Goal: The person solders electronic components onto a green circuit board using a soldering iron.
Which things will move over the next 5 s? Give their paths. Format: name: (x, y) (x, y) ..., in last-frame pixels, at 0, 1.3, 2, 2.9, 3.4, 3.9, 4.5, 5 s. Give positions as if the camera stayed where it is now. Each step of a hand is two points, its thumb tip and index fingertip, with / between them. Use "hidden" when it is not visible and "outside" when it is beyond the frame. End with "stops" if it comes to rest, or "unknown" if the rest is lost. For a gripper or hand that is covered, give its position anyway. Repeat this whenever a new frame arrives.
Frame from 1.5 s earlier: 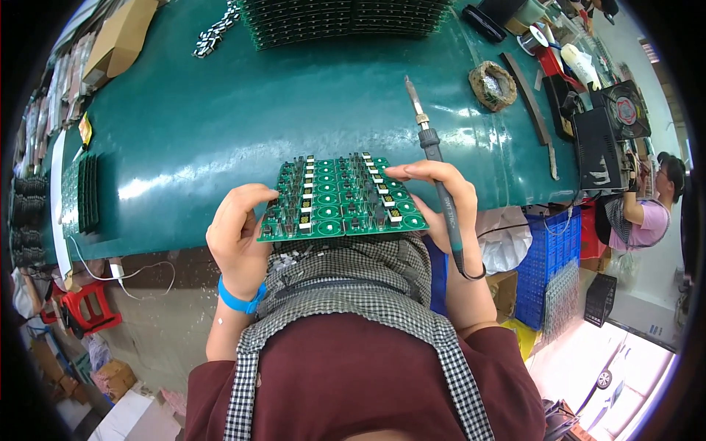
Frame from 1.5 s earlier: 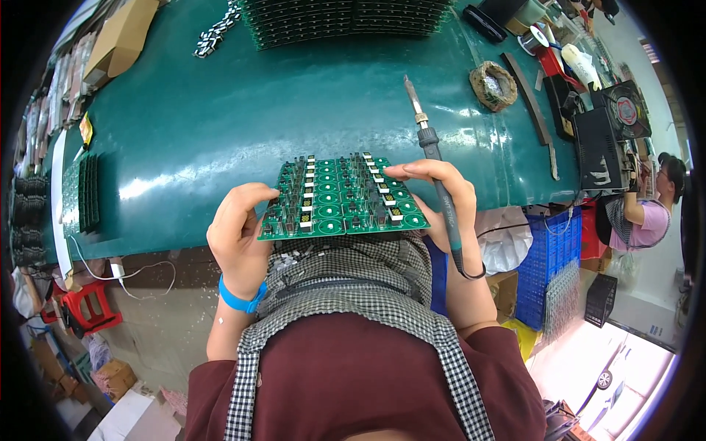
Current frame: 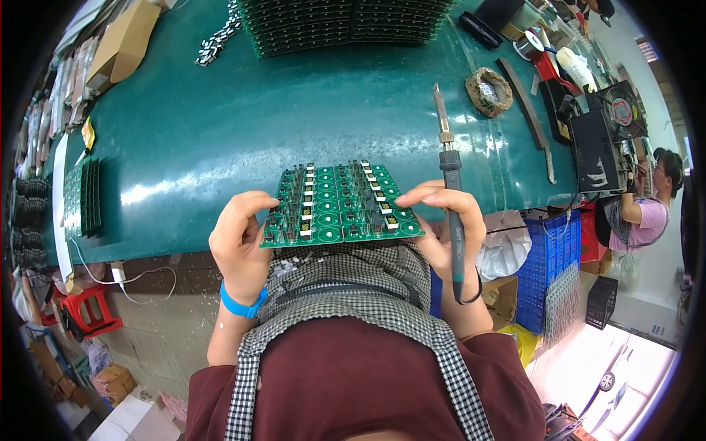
green circuit board panel: (339, 206) (341, 217) (342, 216) (344, 208) (337, 175) (334, 166) stops
soldering iron: (451, 182) (437, 201) (428, 154) (438, 177) (422, 168) (492, 153) (435, 170) (420, 162)
left hand: (275, 217)/(270, 201) (274, 236)/(278, 226) (274, 236)/(278, 227) (274, 223)/(273, 219) (285, 158)/(279, 157) (186, 165)/(188, 161) (345, 137)/(339, 134) (343, 134)/(338, 130)
right hand: (413, 219)/(422, 199) (393, 259)/(408, 231) (397, 174)/(405, 154) (404, 192)/(411, 178) (389, 180)/(403, 174) (468, 143)/(478, 135) (431, 168)/(432, 156) (410, 159)/(411, 147)

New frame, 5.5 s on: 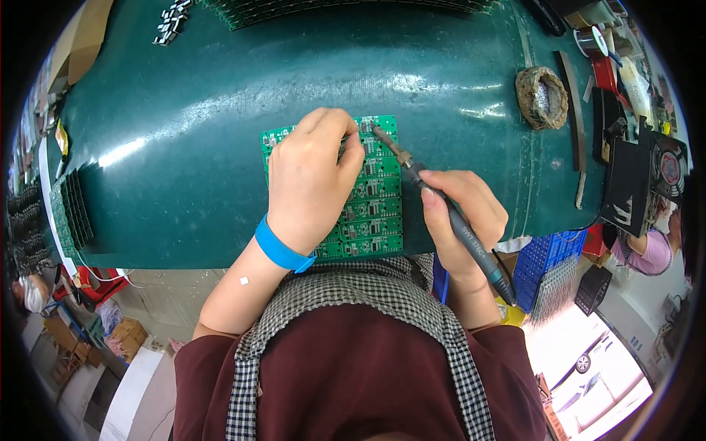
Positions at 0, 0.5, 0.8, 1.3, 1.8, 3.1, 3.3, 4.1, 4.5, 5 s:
soldering iron: (437, 200) (454, 216) (441, 219) (433, 229) (436, 240) (438, 276) (434, 276) (431, 263) (438, 282) (429, 285)
thin solder wire: hidden (347, 161) (349, 158) (356, 164) (362, 170) (352, 210) (355, 207) (350, 207) (352, 233) (356, 226)
left hand: (351, 137)/(347, 134) (354, 158)/(351, 151) (351, 157)/(351, 148) (356, 160)/(356, 152) (354, 174)/(357, 166) (356, 212)/(356, 202) (355, 211)/(357, 201) (351, 212)/(349, 206) (354, 234)/(353, 228) (356, 224)/(357, 223)
right hand: (424, 190)/(427, 174) (443, 208)/(447, 189) (433, 207)/(436, 191) (423, 218)/(425, 204) (426, 226)/(427, 215) (434, 265)/(434, 252) (426, 261)/(426, 250) (424, 252)/(429, 242) (436, 276)/(439, 264) (423, 275)/(424, 268)

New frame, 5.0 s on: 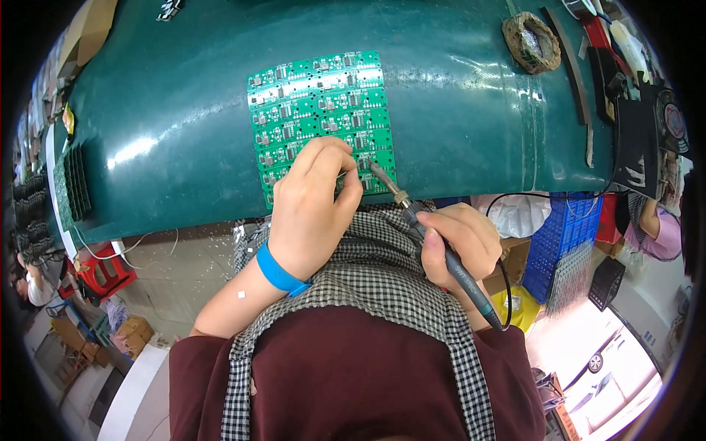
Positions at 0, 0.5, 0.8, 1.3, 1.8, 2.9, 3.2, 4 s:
soldering iron: (431, 236) (439, 249) (433, 252) (435, 259) (434, 187) (346, 134) (348, 147) (365, 172)
thin solder wire: (346, 172) (345, 185) (350, 183) (187, 158) (68, 153) (263, 98) (277, 94) (273, 128)
left hand: (347, 172)/(346, 167) (351, 184)/(349, 178) (351, 186)/(350, 180) (347, 187)/(346, 185) (83, 145)/(77, 141) (272, 97)/(266, 91) (274, 101)/(269, 95) (279, 129)/(275, 118)
right hand: (424, 225)/(424, 214) (433, 242)/(432, 232) (427, 241)/(425, 231) (435, 251)/(434, 241) (421, 204)/(443, 174) (340, 137)/(343, 117) (344, 149)/(347, 128) (360, 170)/(362, 153)

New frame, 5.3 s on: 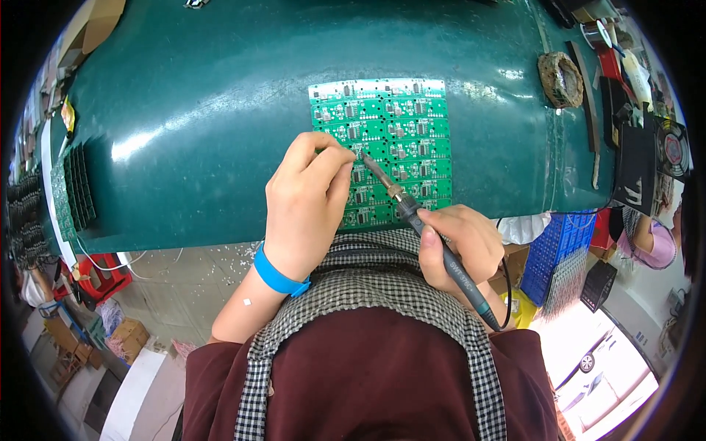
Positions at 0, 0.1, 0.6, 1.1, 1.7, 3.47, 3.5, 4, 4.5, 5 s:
soldering iron: (425, 228) (423, 232) (430, 225) (422, 230) (443, 223) (426, 266) (429, 270) (426, 274) (469, 268) (444, 286)
thin solder wire: (353, 161) (356, 165) (342, 163) (355, 160) (330, 185) (360, 200) (360, 201) (347, 213) (296, 204) (309, 201)
left hand: (343, 166)/(347, 158) (344, 167)/(348, 160) (343, 167)/(342, 157) (345, 160)/(347, 152) (331, 186)/(333, 178) (350, 205)/(350, 198) (348, 208)/(348, 200) (345, 213)/(348, 207) (305, 203)/(301, 193) (320, 193)/(313, 192)
right hand: (422, 225)/(425, 213) (421, 226)/(424, 216) (425, 218)/(429, 204) (418, 226)/(425, 213) (436, 230)/(445, 209) (426, 266)/(426, 258) (428, 268)/(428, 260) (423, 272)/(423, 265) (457, 276)/(468, 260) (453, 300)/(448, 276)

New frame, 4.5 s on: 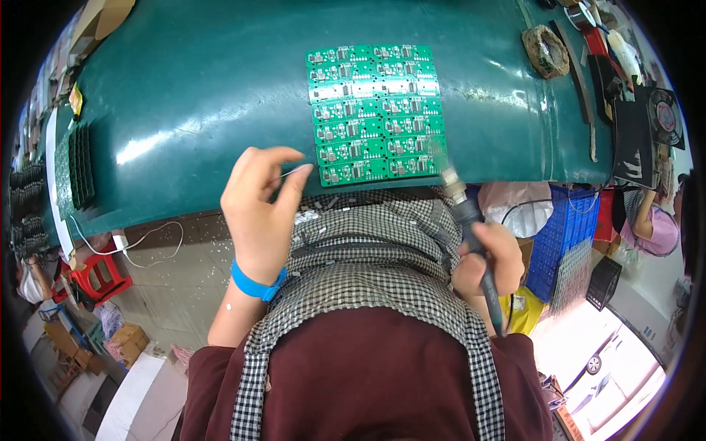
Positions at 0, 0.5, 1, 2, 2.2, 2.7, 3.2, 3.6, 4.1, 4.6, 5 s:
green circuit board panel: (378, 114) (376, 116) (376, 114) (379, 116) (383, 112) (384, 112) (390, 111) (399, 108) (25, 233) (66, 170) (59, 179)
soldering iron: (472, 229) (446, 248) (435, 243) (476, 143) (478, 142) (496, 160) (495, 151) (518, 155) (526, 123) hidden hidden
left hand: (299, 171)/(295, 161) (314, 163)/(307, 163) (322, 163)/(311, 166) (334, 177)/(315, 147) (336, 175)/(315, 145) (322, 165)/(310, 130) (330, 169)/(320, 127) (333, 159)/(324, 119) (88, 219)/(83, 200) (72, 201)/(72, 192) (65, 227)/(67, 222)
right hand: (460, 239)/(470, 220) (457, 263)/(450, 237) (440, 253)/(432, 238) (442, 147)/(454, 126) (442, 148)/(455, 125) (444, 160)/(471, 146) (445, 156)/(470, 140) (459, 160)/(489, 145) (523, 98)/(523, 88) unknown

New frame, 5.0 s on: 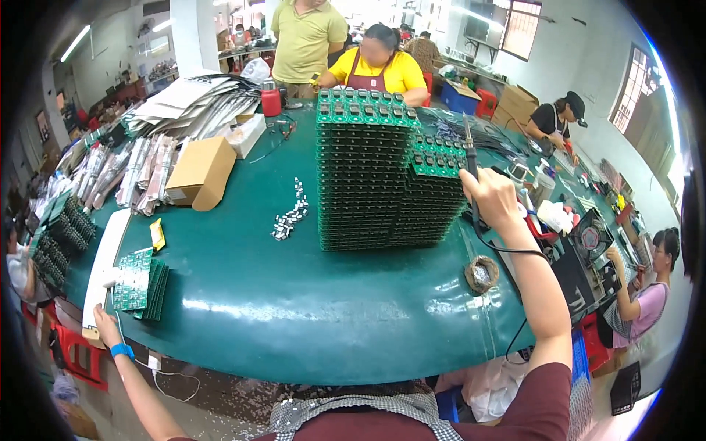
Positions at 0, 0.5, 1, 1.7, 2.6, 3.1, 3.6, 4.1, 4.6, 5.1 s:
soldering iron: (473, 176) (564, 206) (439, 344) (443, 342) (438, 346) (435, 337) (432, 339) (442, 335) (436, 330) (436, 330)
green circuit board panel: (439, 155) (513, 157) (385, 360) (391, 361) (388, 365) (390, 365) (387, 358) (388, 354) (385, 348) (384, 346)
left hand: (95, 304)/(96, 302) (171, 336)/(172, 326) (328, 372)/(339, 360) (341, 371)/(349, 363) (331, 375)/(344, 365) (331, 377)/(344, 367) (337, 369)/(346, 362) (327, 369)/(341, 357) (329, 358)/(339, 347) (330, 358)/(340, 346)
right hand: (473, 185)/(467, 174) (548, 200)/(548, 189) (421, 352)/(421, 347) (426, 354)/(425, 346) (421, 355)/(421, 348) (417, 358)/(419, 342) (416, 357)/(413, 341) (426, 346)/(423, 342) (419, 341)/(420, 335) (420, 339)/(420, 335)

